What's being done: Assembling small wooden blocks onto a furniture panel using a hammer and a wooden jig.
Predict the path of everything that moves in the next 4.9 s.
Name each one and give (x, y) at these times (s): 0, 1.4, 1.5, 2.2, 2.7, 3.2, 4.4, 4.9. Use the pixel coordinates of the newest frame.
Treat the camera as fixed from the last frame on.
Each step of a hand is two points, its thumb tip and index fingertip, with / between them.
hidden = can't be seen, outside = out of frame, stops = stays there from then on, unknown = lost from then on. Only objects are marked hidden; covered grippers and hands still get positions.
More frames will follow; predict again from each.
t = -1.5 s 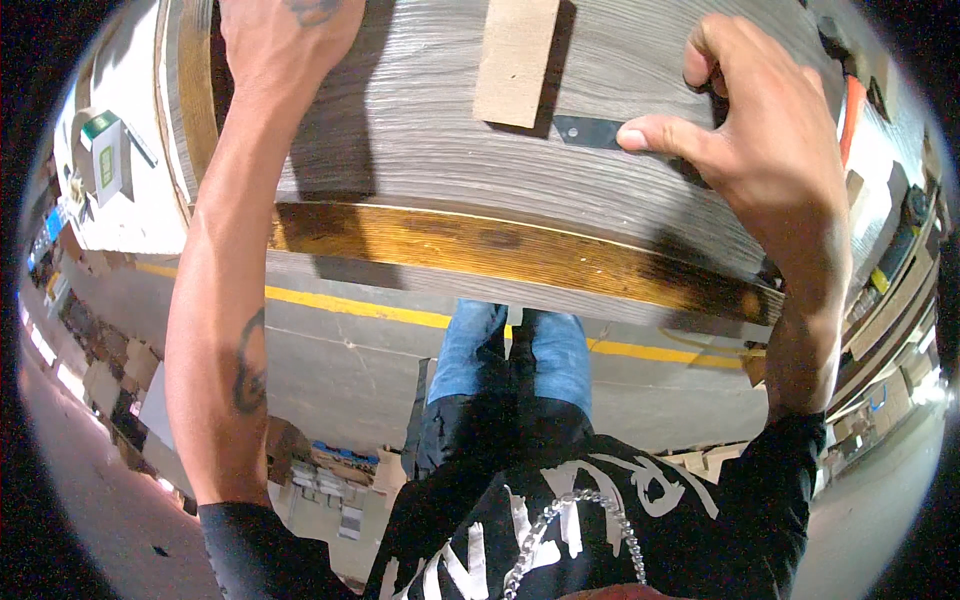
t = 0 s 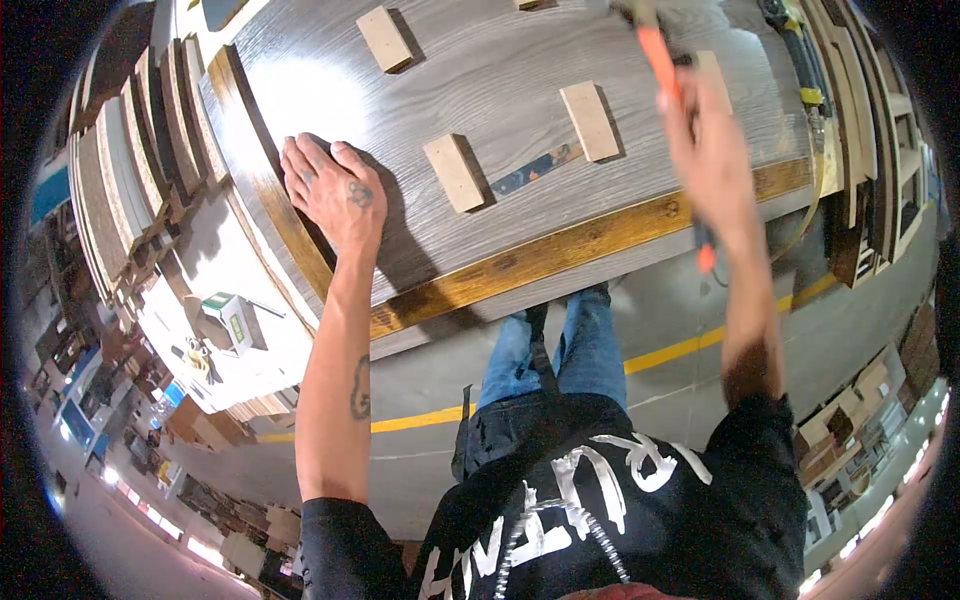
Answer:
orange-handled claw hammer: (672, 99) (553, 251) (546, 253) (571, 235) (705, 153) (756, 115) stops
right hand: (658, 103)/(664, 87) (557, 272)/(571, 240) (558, 272)/(572, 240) (555, 263)/(575, 232) (692, 170)/(709, 155) (561, 207)/(552, 165) (514, 227)/(526, 168) (523, 227)/(534, 171)

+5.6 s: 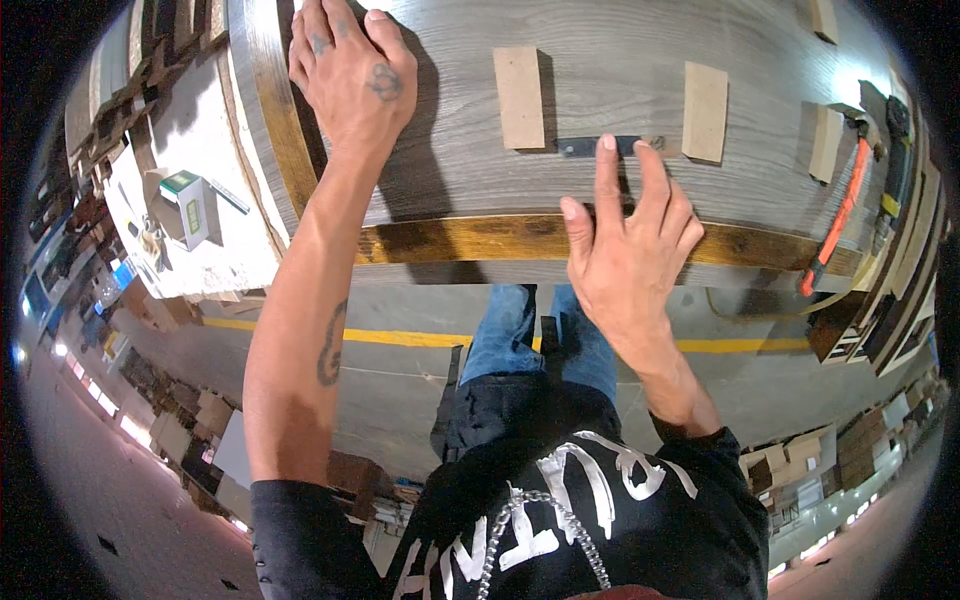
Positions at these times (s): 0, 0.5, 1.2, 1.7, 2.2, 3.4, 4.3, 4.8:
dark flat metal blade: (610, 145) (618, 149) (618, 146) (613, 144) (613, 146) (617, 127) outside outside
left hand: (374, 19)/outside (374, 18)/outside (378, 18)/outside (381, 19)/outside (386, 20)/outside (405, 16)/outside (381, 42)/(334, 13) unknown
right hand: (567, 203)/(604, 145) (581, 205)/(615, 148) (587, 198)/(620, 144) (592, 196)/(620, 146) (589, 197)/(619, 146) (606, 174)/(634, 119) (595, 14)/outside (605, 7)/outside

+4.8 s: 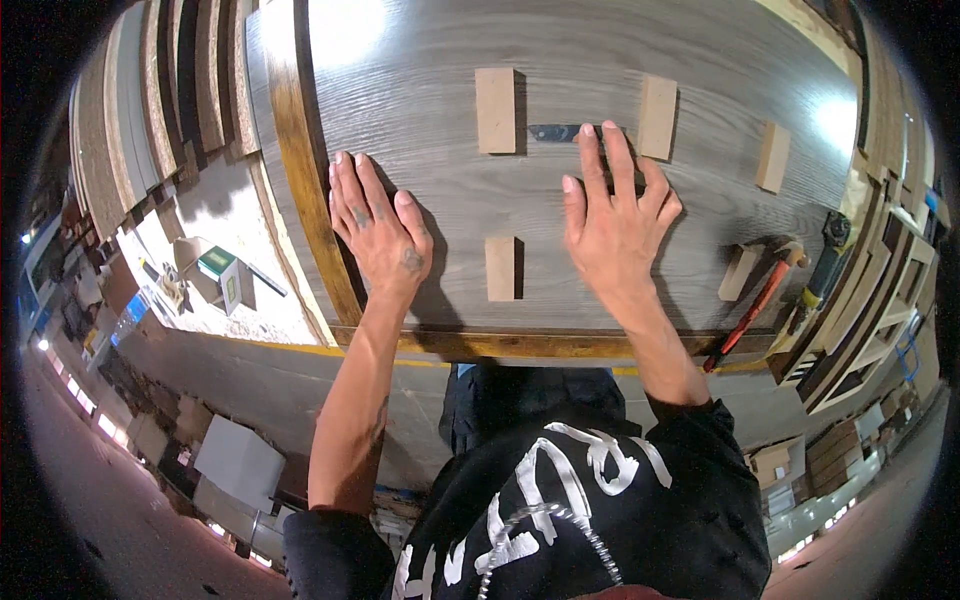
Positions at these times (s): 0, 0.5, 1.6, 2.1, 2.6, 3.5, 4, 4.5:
dark flat metal blade: (573, 133) (575, 135) (574, 150) (572, 139) (565, 157) hidden hidden hidden
long white-faced particleboard strip: hidden hidden hidden hidden hidden (863, 324) (848, 299) (868, 297)
right hand: (573, 182)/(586, 134) (574, 183)/(586, 136) (574, 196)/(587, 153) (573, 188)/(586, 141) (574, 194)/(584, 155) (822, 274)/(817, 273) (825, 283)/(833, 286) (851, 313)/(860, 305)

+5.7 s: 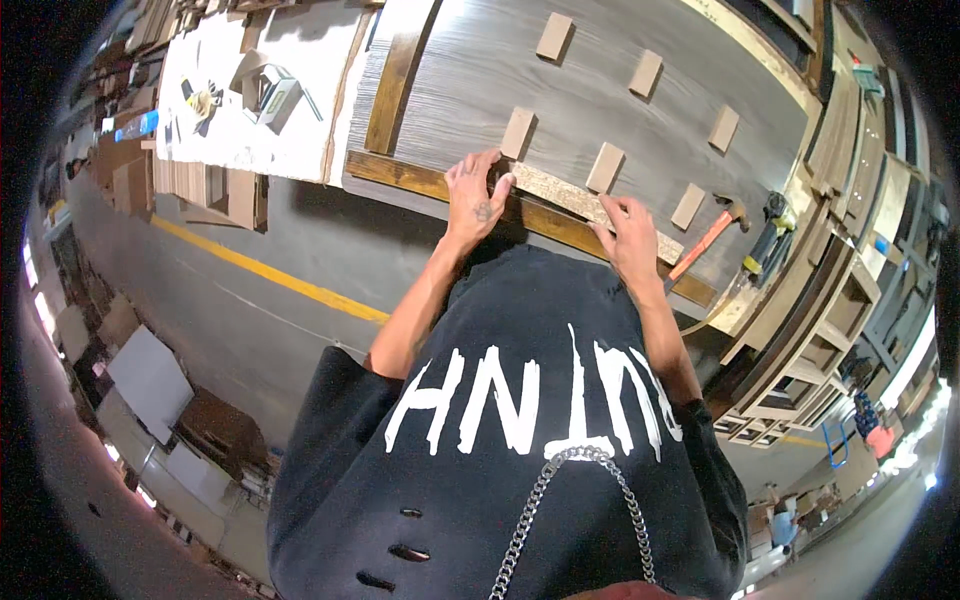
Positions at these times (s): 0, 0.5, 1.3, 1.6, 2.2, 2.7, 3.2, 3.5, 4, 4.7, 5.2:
long white-faced particleboard strip: (593, 207) (597, 205) (601, 202) (602, 202) (601, 201) (601, 202) (602, 204) (597, 201) (594, 201) (575, 196) (580, 199)
left hand: (510, 174)/(499, 150) (518, 184)/(505, 169) (516, 186)/(512, 168) (516, 187)/(510, 169) (513, 187)/(507, 168) (512, 186)/(507, 167) (513, 184)/(508, 168) (514, 184)/(510, 168) (517, 186)/(515, 168) (521, 185)/(520, 166) (525, 184)/(523, 165)

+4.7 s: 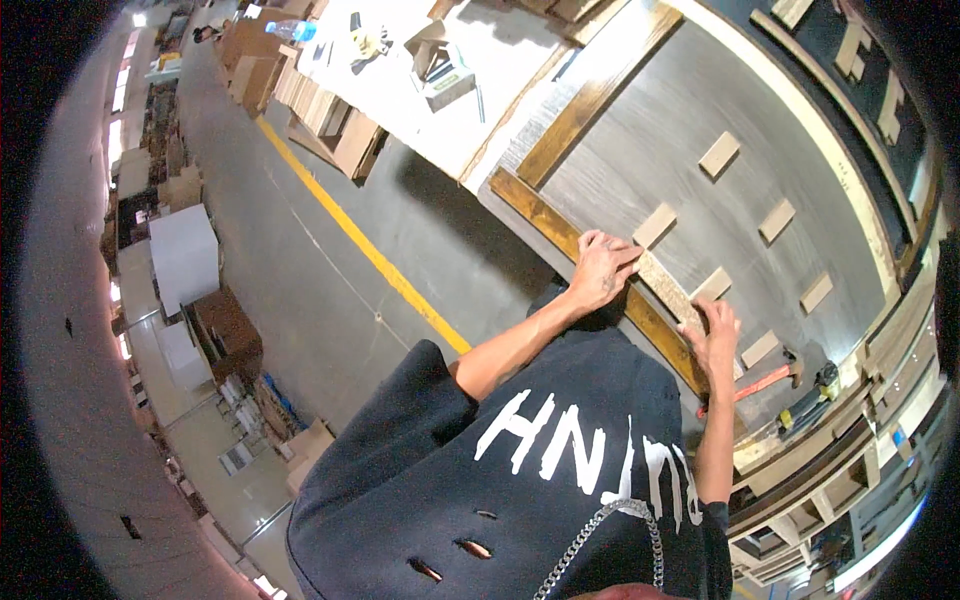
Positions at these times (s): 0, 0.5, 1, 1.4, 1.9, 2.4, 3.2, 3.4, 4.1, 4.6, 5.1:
long white-faced particleboard strip: (678, 301) (681, 304) (688, 316) (682, 314) (682, 312) (686, 314) (713, 288) stops
left hand: (634, 269)/(639, 251) (637, 269)/(642, 251) (629, 268)/(631, 249) (626, 273)/(629, 255) (626, 273)/(629, 254) (629, 272)/(631, 254) (657, 250)/(659, 232) (658, 247)/(659, 232) (652, 249)/(656, 232) (651, 246)/(655, 230) (661, 249)/(660, 231)
right hand: (682, 328)/(697, 302) (683, 328)/(698, 303) (678, 330)/(692, 305) (675, 340)/(689, 312) (677, 339)/(689, 309) (678, 337)/(688, 306) (710, 321)/(720, 288) (707, 324)/(716, 293) (710, 320)/(718, 291) (717, 316)/(724, 283) (715, 320)/(723, 284)

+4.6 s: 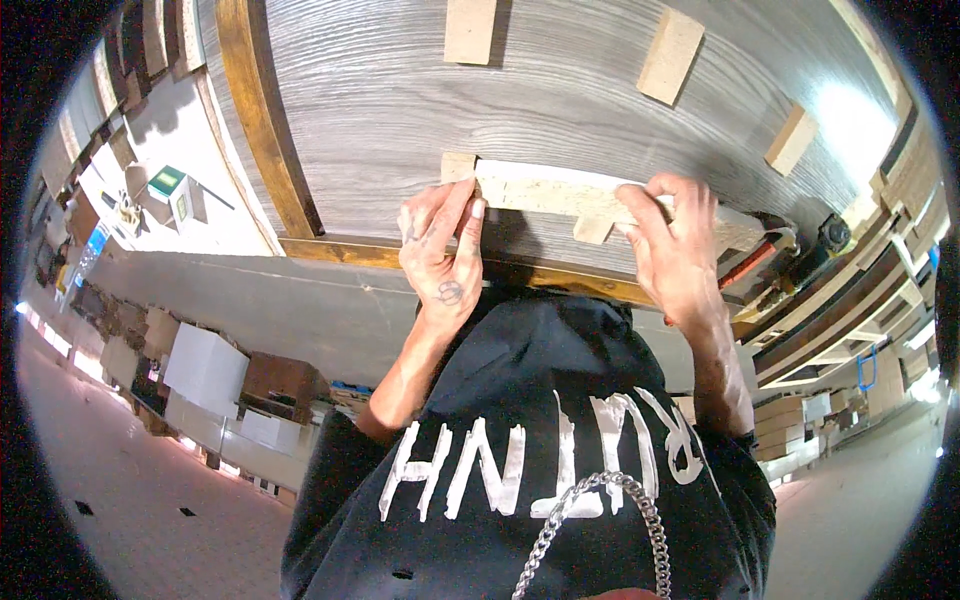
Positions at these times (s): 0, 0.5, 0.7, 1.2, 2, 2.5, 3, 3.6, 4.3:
long white-faced particleboard strip: (610, 199) (605, 222) (602, 221) (599, 218) (585, 210) (591, 210) (588, 210) (592, 210) (595, 204)
left hand: (477, 207)/(468, 181) (483, 220)/(469, 190) (483, 221)/(468, 191) (492, 213)/(475, 187) (479, 208)/(465, 184) (489, 209)/(475, 189) (485, 209)/(471, 190) (484, 210)/(470, 190) (488, 189)/(482, 178)
right hand: (631, 232)/(618, 194) (626, 249)/(615, 198) (626, 246)/(611, 195) (644, 244)/(622, 199) (644, 241)/(618, 196) (648, 241)/(623, 195) (647, 241)/(621, 193) (645, 241)/(617, 194) (640, 236)/(624, 187)

